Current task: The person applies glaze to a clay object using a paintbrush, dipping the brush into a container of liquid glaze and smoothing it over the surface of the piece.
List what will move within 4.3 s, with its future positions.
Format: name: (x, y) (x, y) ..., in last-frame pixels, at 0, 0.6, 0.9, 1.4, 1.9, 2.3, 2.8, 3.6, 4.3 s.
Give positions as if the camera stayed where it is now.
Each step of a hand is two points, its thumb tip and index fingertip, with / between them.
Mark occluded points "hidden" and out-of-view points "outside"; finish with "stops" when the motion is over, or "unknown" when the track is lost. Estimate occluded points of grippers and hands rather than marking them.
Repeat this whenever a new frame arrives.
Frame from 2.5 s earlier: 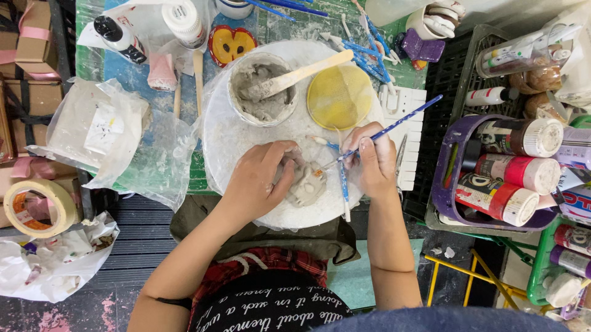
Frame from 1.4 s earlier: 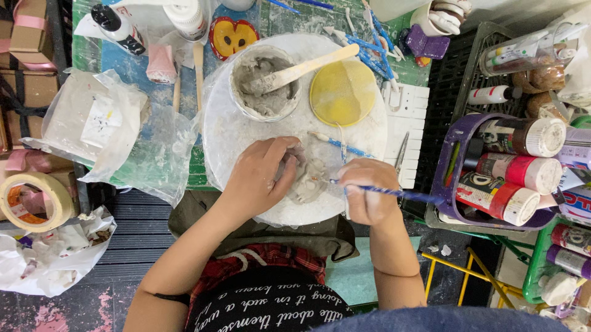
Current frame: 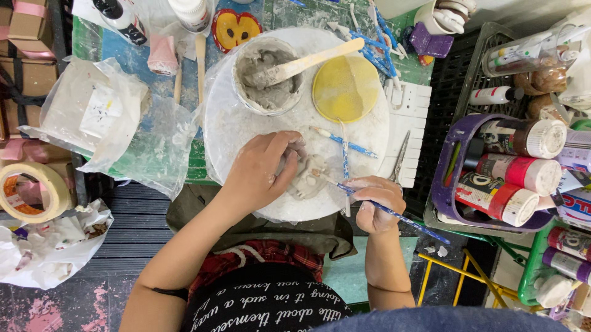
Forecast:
blue paintbrush with clay speckles: (379, 206) (380, 203) (381, 204) (378, 206) (372, 211) (393, 212) (380, 197) (406, 160) (406, 118)
right hand: (365, 197)/(360, 191) (369, 196)/(363, 190) (370, 197)/(365, 190) (364, 197)/(360, 190) (358, 202)/(354, 197) (375, 202)/(370, 196) (372, 193)/(366, 186) (410, 157)/(408, 157) (407, 109)/(402, 112)

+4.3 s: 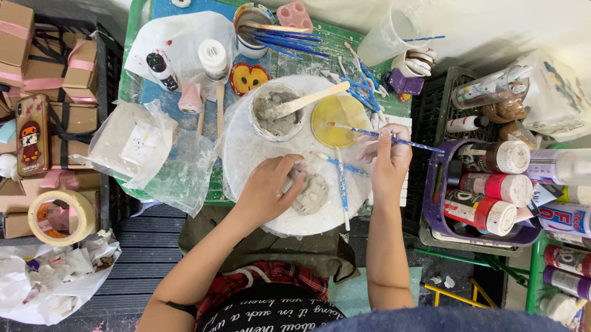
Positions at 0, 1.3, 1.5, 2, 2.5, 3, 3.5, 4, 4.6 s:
blue paintbrush with clay speckles: (386, 137) (357, 169) (386, 162) (388, 168) (406, 137) (399, 140) (425, 172) (372, 195) (368, 211)
right hand: (385, 130)/(382, 132) (349, 162)/(346, 158) (371, 156)/(371, 150) (382, 161)/(379, 154) (397, 134)/(392, 134) (395, 134)/(394, 137) (434, 164)/(425, 165) (367, 192)/(361, 190) (361, 205)/(355, 202)

